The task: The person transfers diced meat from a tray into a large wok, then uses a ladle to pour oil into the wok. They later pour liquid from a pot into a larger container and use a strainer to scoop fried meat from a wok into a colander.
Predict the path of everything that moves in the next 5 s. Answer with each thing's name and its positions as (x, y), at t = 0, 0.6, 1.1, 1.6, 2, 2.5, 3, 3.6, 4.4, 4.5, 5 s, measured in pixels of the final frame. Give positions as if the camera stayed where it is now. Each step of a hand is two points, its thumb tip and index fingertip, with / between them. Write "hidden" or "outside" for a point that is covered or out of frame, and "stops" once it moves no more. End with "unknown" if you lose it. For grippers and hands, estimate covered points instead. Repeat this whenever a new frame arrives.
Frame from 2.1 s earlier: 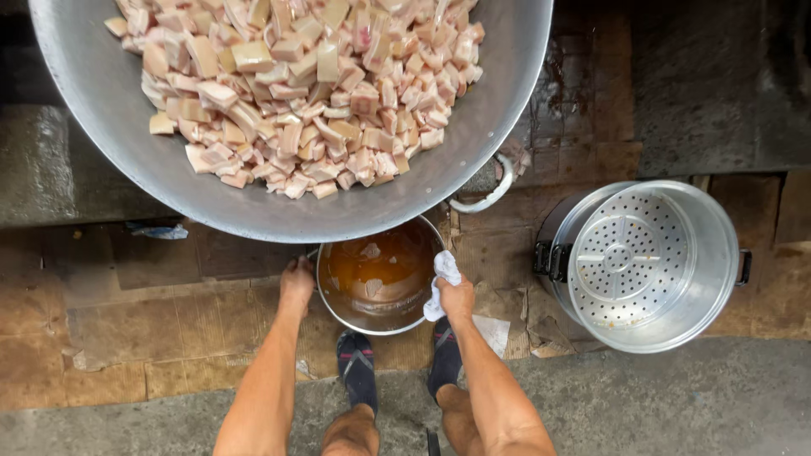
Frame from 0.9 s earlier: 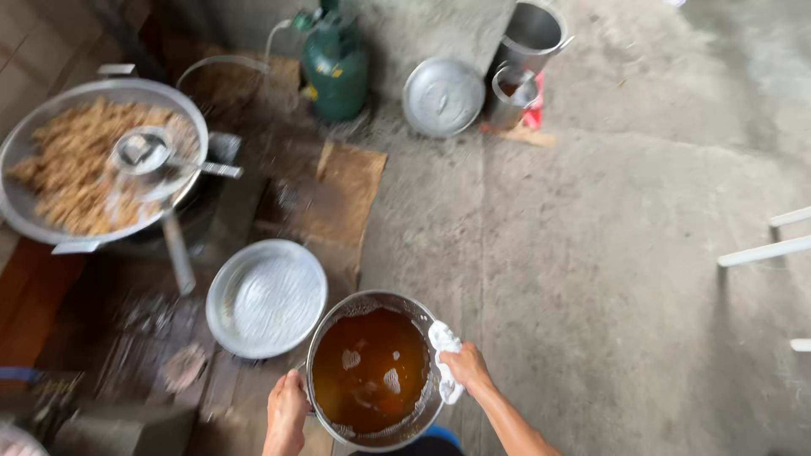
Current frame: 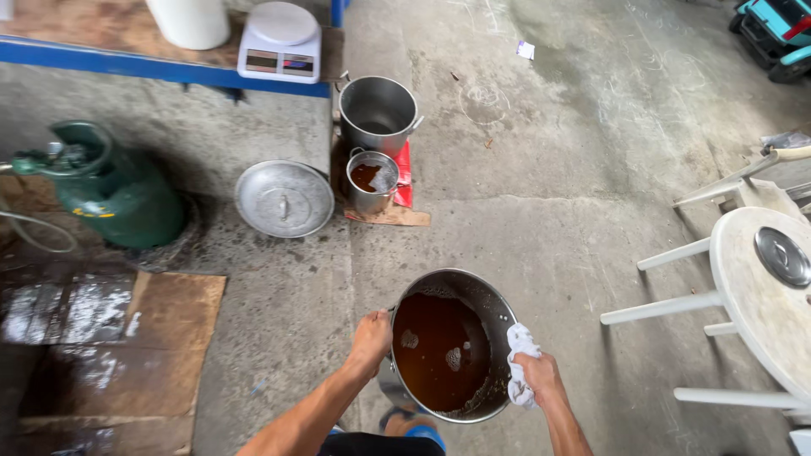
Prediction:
stainless steel stockpot: (451, 346) (521, 193) (515, 99) (480, 64) (451, 74) (439, 83) (432, 88) stops
white cloth: (521, 361) (575, 190) (554, 84) (503, 39) (463, 49) (443, 54) (432, 56) (427, 55) stops
left hand: (382, 309)/(389, 322) (463, 179)/(467, 189) (472, 116)/(477, 123) (446, 87)/(453, 94) (435, 102)/(439, 109) (430, 117)/(437, 118) (426, 124)/(432, 123) stops
right hand: (515, 356)/(513, 358) (569, 188)/(568, 189) (552, 84)/(551, 86) (501, 39)/(501, 41) (463, 48)/(463, 49) (442, 52)/(443, 52) (429, 56)/(431, 55) (424, 58)/(428, 54) (419, 57)/(423, 55) stops

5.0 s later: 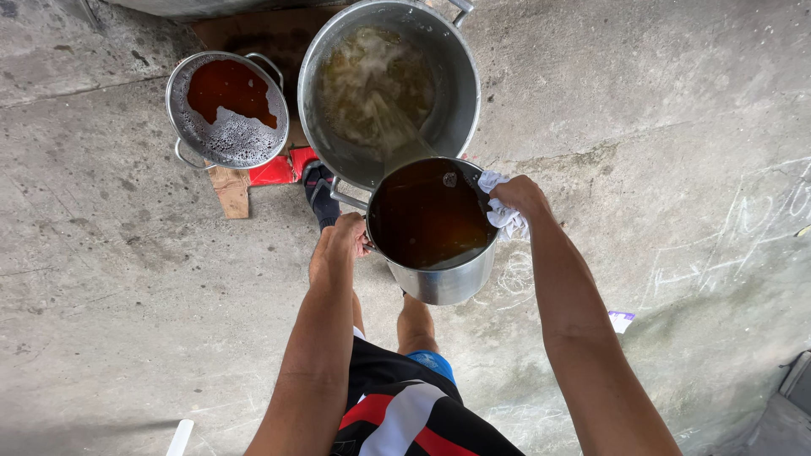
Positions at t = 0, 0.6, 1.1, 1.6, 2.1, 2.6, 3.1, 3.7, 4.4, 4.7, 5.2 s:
white cloth: (502, 204) (503, 203) (502, 201) (503, 200) (502, 199) (503, 196) (503, 192) (503, 189) (503, 185) stops
right hand: (492, 197)/(504, 201) (492, 195)/(506, 198) (492, 194)/(504, 199) (493, 195)/(504, 197) (493, 193)/(504, 194) (493, 189)/(504, 192) (493, 186)/(507, 186) (492, 183)/(506, 183) (491, 178)/(501, 182) stops

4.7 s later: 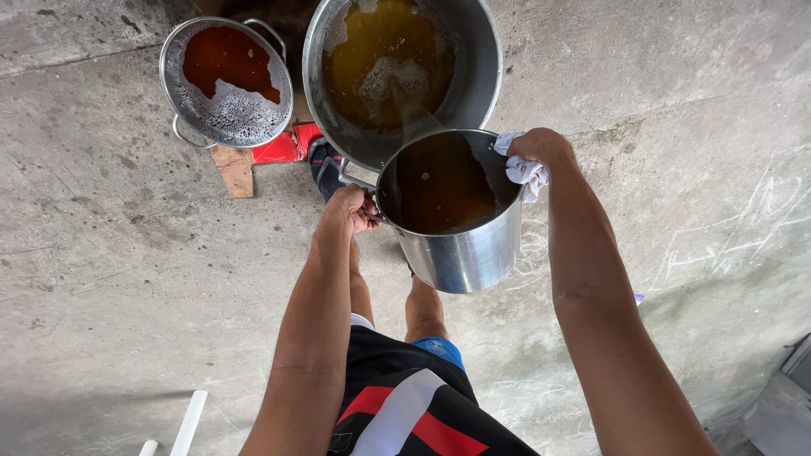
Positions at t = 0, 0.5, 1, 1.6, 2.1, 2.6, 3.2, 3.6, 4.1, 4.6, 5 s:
white cloth: (522, 166) (523, 163) (524, 159) (525, 156) (522, 153) (522, 151) (505, 145) (500, 150) (501, 152) stops
left hand: (365, 193)/(371, 195) (366, 191)/(371, 194) (365, 190)/(372, 192) (363, 186)/(370, 190) (364, 187)/(368, 189) (362, 183)/(365, 187) (356, 183)/(356, 185) (353, 179)/(353, 184) stops
right hand: (509, 158)/(520, 164) (507, 156)/(519, 160) (507, 154)/(518, 156) (505, 150)/(516, 152) (504, 148)/(515, 148) (503, 143)/(514, 142) (496, 132)/(507, 127) (495, 136)/(505, 132) (495, 139)/(505, 134) stops

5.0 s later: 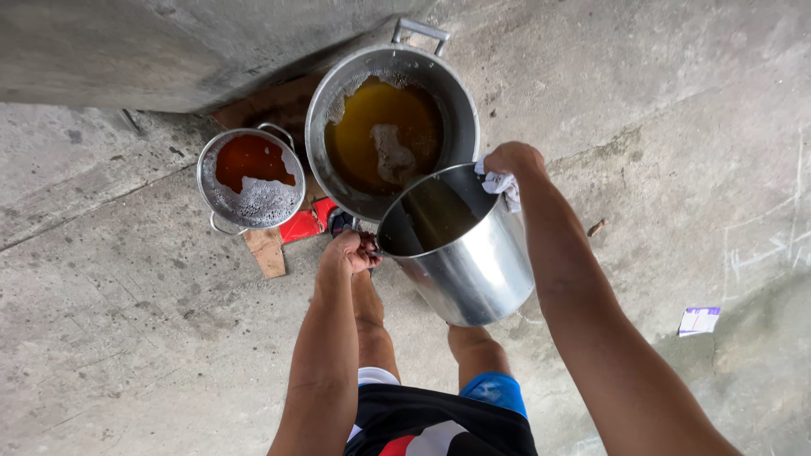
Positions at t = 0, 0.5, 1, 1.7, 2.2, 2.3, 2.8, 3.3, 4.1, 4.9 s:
stainless steel stockpot: (457, 244) (450, 250) (387, 317) outside outside outside outside outside outside outside
white cloth: (499, 185) (512, 221) (465, 268) (11, 416) outside outside outside outside outside hidden
left hand: (366, 236)/(369, 237) (381, 260)/(386, 266) (293, 342)/(312, 336) outside outside outside outside outside outside unknown
right hand: (487, 171)/(501, 165) (501, 210)/(517, 213) (458, 272)/(468, 253) outside/(12, 415) outside outside outside outside outside unknown

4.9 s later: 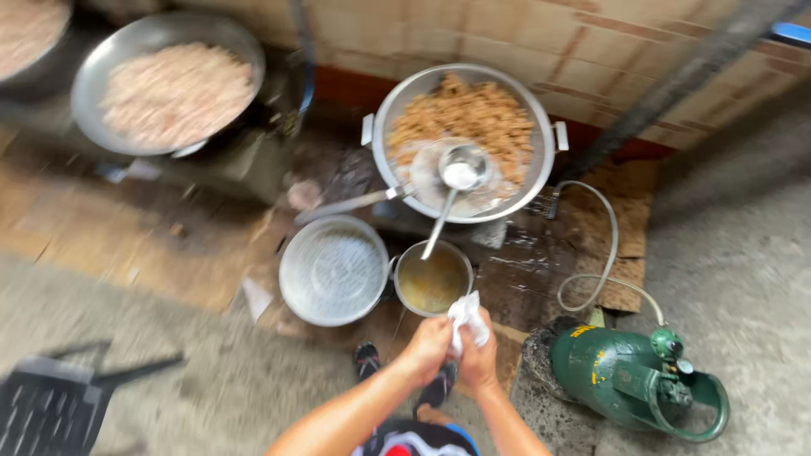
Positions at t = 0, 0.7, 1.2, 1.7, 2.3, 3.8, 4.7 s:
white cloth: (468, 319) (196, 365) (34, 431) outside outside outside (304, 282)
black plastic chair: (53, 405) (53, 405) (53, 405) (53, 405) outside outside (400, 377)
left hand: (453, 322)/(465, 325) (194, 352)/(213, 340) outside/(29, 416) outside outside outside (303, 273)/(306, 261)
right hand: (465, 326)/(464, 308) (180, 393)/(177, 362) (61, 438)/(67, 420) outside outside outside (407, 388)/(446, 379)

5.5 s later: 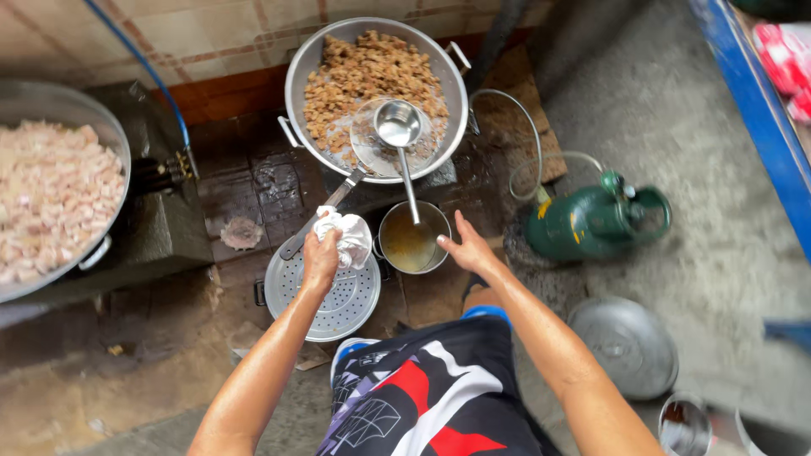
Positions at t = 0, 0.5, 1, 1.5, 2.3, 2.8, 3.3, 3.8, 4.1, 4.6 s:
white cloth: (342, 236) (384, 268) (380, 284) (401, 334) (382, 336) (313, 235) (323, 261) (398, 351) (393, 355) (388, 355)
steel ladle: (399, 136) (399, 136) (399, 136) (399, 136) (399, 136) (399, 136) (399, 136) (403, 140) (399, 138) (427, 120)
left hand: (336, 232)/(331, 217) (376, 259)/(358, 257) (379, 280)/(357, 278) (413, 337)/(388, 318) (406, 362)/(402, 327) (317, 255)/(309, 240) (341, 287)/(329, 267) (404, 370)/(403, 341) (394, 360)/(395, 347) (325, 244)/(312, 247)
right hand: (440, 240)/(460, 210) (433, 206)/(436, 220) (416, 251)/(402, 244) (422, 254)/(410, 247) (434, 236)/(424, 235) (422, 213)/(410, 220) (419, 205)/(411, 210) (428, 203)/(420, 206) (426, 193)/(421, 199) (459, 188)/(454, 191)

